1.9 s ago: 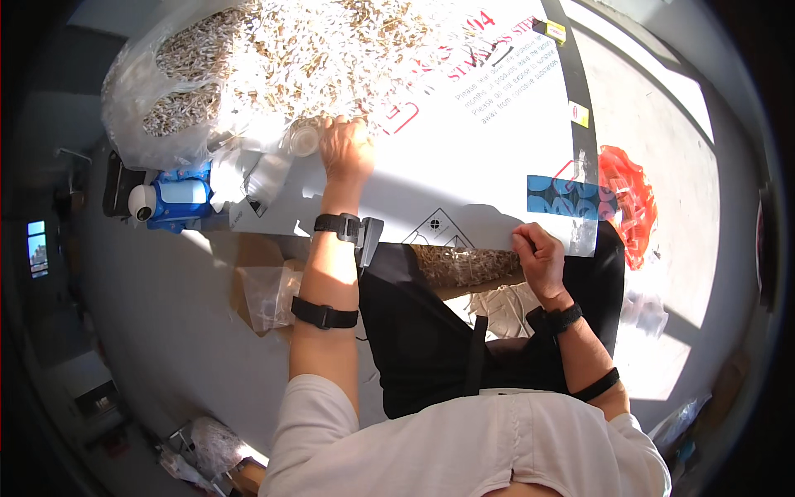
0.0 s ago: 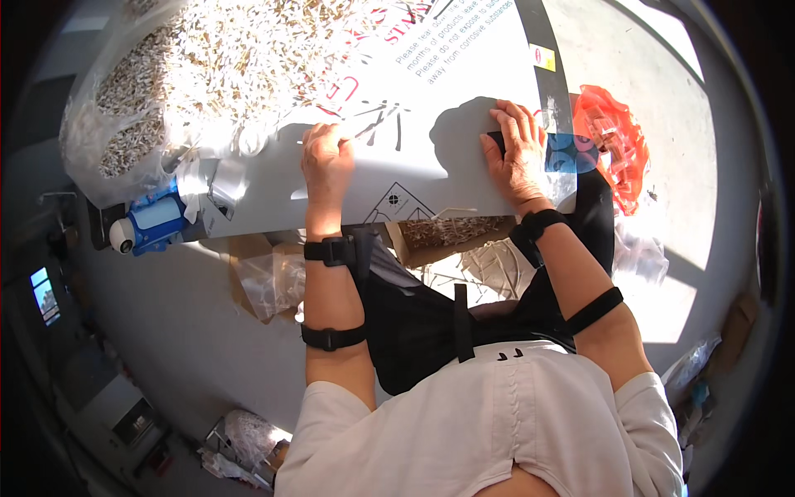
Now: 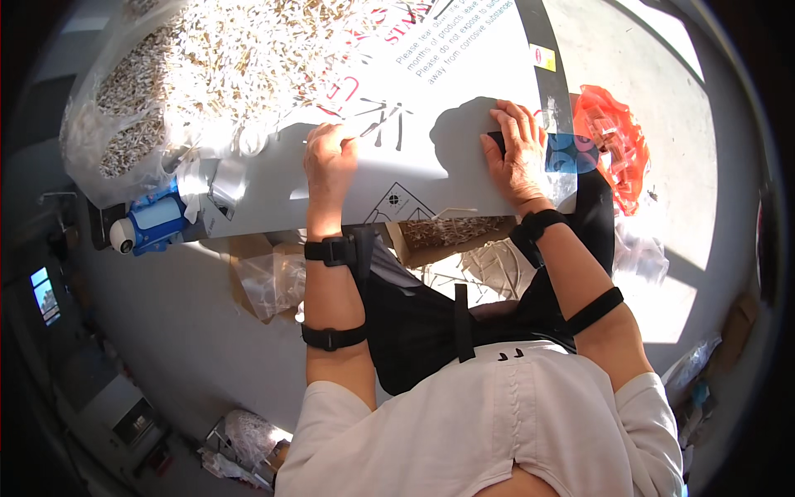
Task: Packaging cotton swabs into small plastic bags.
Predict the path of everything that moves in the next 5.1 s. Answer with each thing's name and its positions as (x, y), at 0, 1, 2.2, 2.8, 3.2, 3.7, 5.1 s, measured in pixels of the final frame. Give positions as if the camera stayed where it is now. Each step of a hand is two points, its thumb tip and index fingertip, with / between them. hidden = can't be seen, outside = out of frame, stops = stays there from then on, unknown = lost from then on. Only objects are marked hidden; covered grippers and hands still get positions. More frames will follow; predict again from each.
bunch of wooden cotton swabs: (379, 122) (379, 122) (418, 130) (419, 127) (432, 122) stops
left hand: (345, 142)/(347, 131) (397, 73)/(399, 66) (399, 152)/(387, 134) (394, 124)/(396, 121) (405, 122)/(409, 112) (421, 169)/(417, 145) (359, 111)/(354, 91)
right hand: (487, 140)/(496, 111) (486, 140)/(494, 111) (445, 128)/(434, 105) (440, 128)/(441, 125) (467, 128)/(465, 116) (471, 113)/(464, 88) (473, 117)/(474, 103)

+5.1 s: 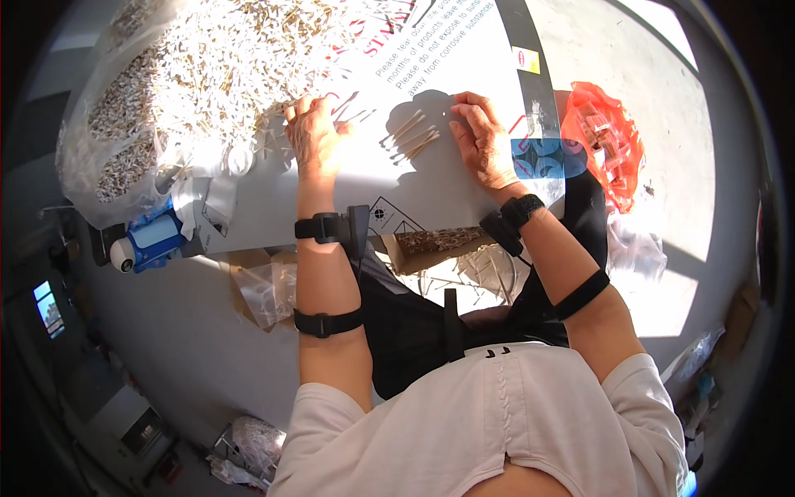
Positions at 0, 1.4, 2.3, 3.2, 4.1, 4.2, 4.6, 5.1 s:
small clear zip bag: hidden hidden hidden (219, 198) (219, 187) (220, 187) (202, 209) (370, 227)
left hand: (341, 125)/(334, 105) (377, 118)/(368, 95) (355, 133)/(353, 122) (262, 165)/(261, 162) (219, 196)/(212, 193) (231, 194)/(224, 193) (220, 213)/(215, 213) (229, 164)/(229, 163)
right hand: (454, 125)/(454, 111) (419, 95)/(408, 77) (455, 116)/(444, 100) (455, 118)/(448, 101) (449, 111)/(442, 101) (436, 120)/(430, 112) (358, 177)/(355, 191) (393, 204)/(379, 207)

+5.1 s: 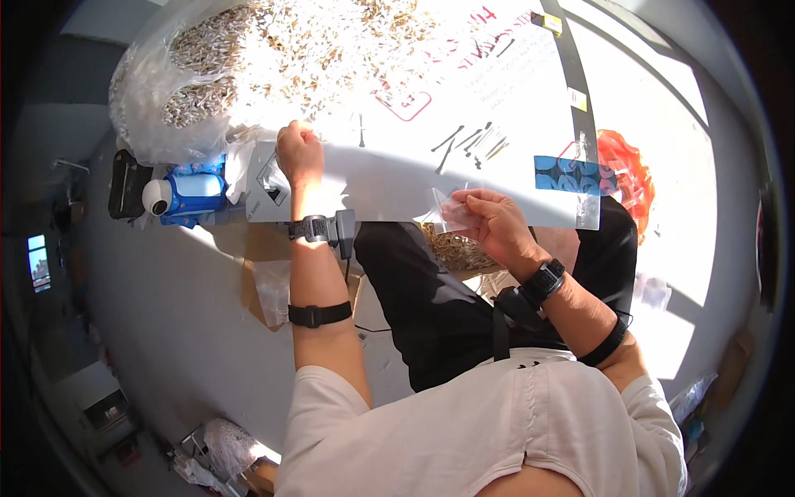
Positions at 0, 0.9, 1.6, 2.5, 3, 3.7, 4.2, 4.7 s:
small clear zip bag: (455, 209) (576, 222) (593, 223) (625, 206) (633, 177) (621, 179) (601, 174) (606, 183)
left hand: (312, 131)/(312, 130) (444, 148)/(435, 163) (567, 224)/(562, 228) (594, 198)/(598, 197) (606, 161)/(614, 157) (595, 156)/(595, 154) (571, 154)/(569, 151) (559, 147)/(559, 144)
right hand: (470, 196)/(456, 198) (578, 210)/(567, 204) (584, 229)/(582, 229) (607, 223)/(600, 230) (612, 182)/(608, 186) (603, 185)/(597, 188) (565, 190)/(567, 194) (577, 197)/(581, 209)

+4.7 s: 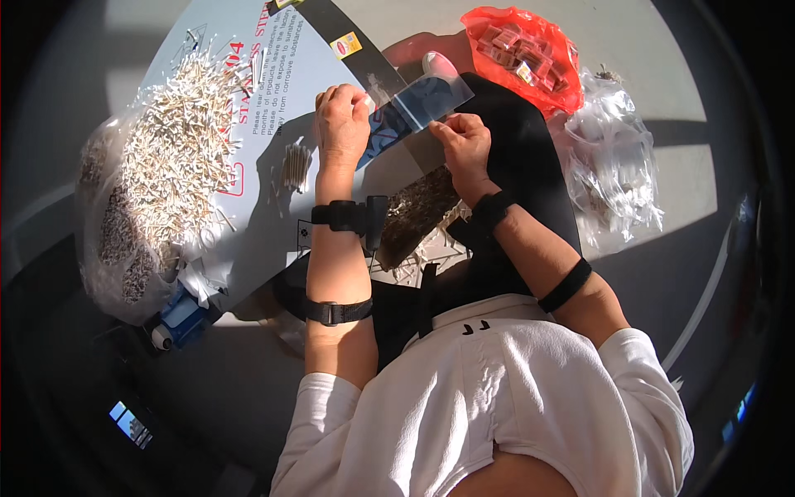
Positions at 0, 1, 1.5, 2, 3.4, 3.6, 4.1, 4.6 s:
bunch of wooden cotton swabs: (296, 168) (296, 168) (311, 164) (318, 161) (318, 163) (320, 160) (329, 156) (333, 157)
left hand: (365, 104)/(360, 103) (278, 185)/(274, 183) (306, 160)/(301, 159) unknown
right hand: (427, 127)/(443, 135) (358, 176)/(362, 174) (353, 159)/(355, 157) (338, 137)/(328, 124) (334, 127)/(320, 115) (333, 130)/(318, 117) (354, 124)/(342, 111) (366, 147)/(363, 142)

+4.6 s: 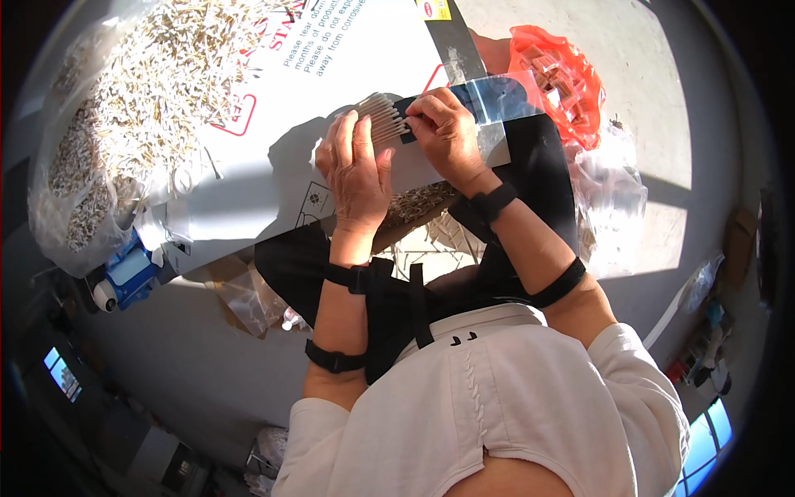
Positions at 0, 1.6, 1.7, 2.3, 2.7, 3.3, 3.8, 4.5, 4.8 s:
left hand: (391, 154)/(372, 119) (335, 96)/(328, 76) (343, 99)/(340, 78) (348, 108)/(347, 87) (266, 88)/(262, 82) (254, 88)/(251, 93) (262, 104)/(259, 108) (312, 103)/(309, 104) (350, 104)/(350, 103)
right hand: (411, 121)/(412, 115) (395, 74)/(382, 56) (385, 79)/(374, 61) (399, 97)/(387, 77) (418, 99)/(407, 84) (411, 101)/(406, 89) (409, 102)/(406, 90) (416, 97)/(408, 88) (419, 91)/(408, 82)

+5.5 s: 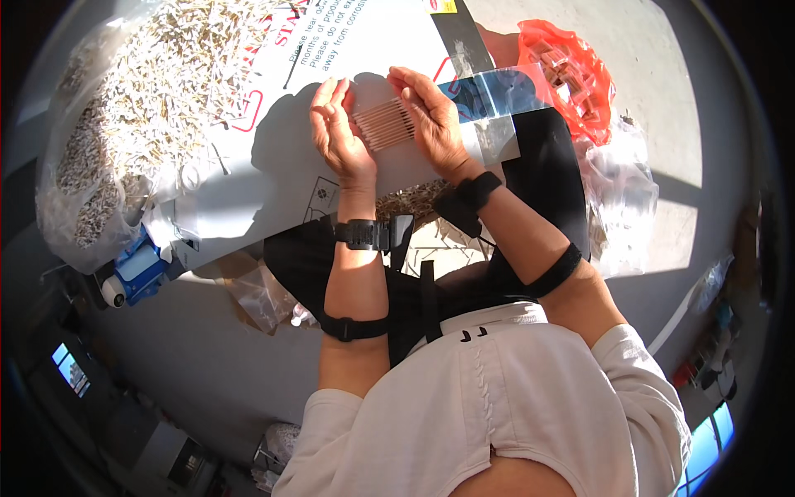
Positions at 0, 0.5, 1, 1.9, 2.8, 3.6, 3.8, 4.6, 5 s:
left hand: (325, 104)/(330, 78) (332, 106)/(341, 81) (427, 162)/(387, 108) unknown
right hand: (403, 91)/(392, 72) (405, 85)/(395, 66) (438, 120)/(436, 119) (430, 132)/(427, 124) (427, 131)/(425, 125) (431, 138)/(429, 135) (432, 136)/(428, 129) (426, 130)/(421, 114) (425, 124)/(421, 112)

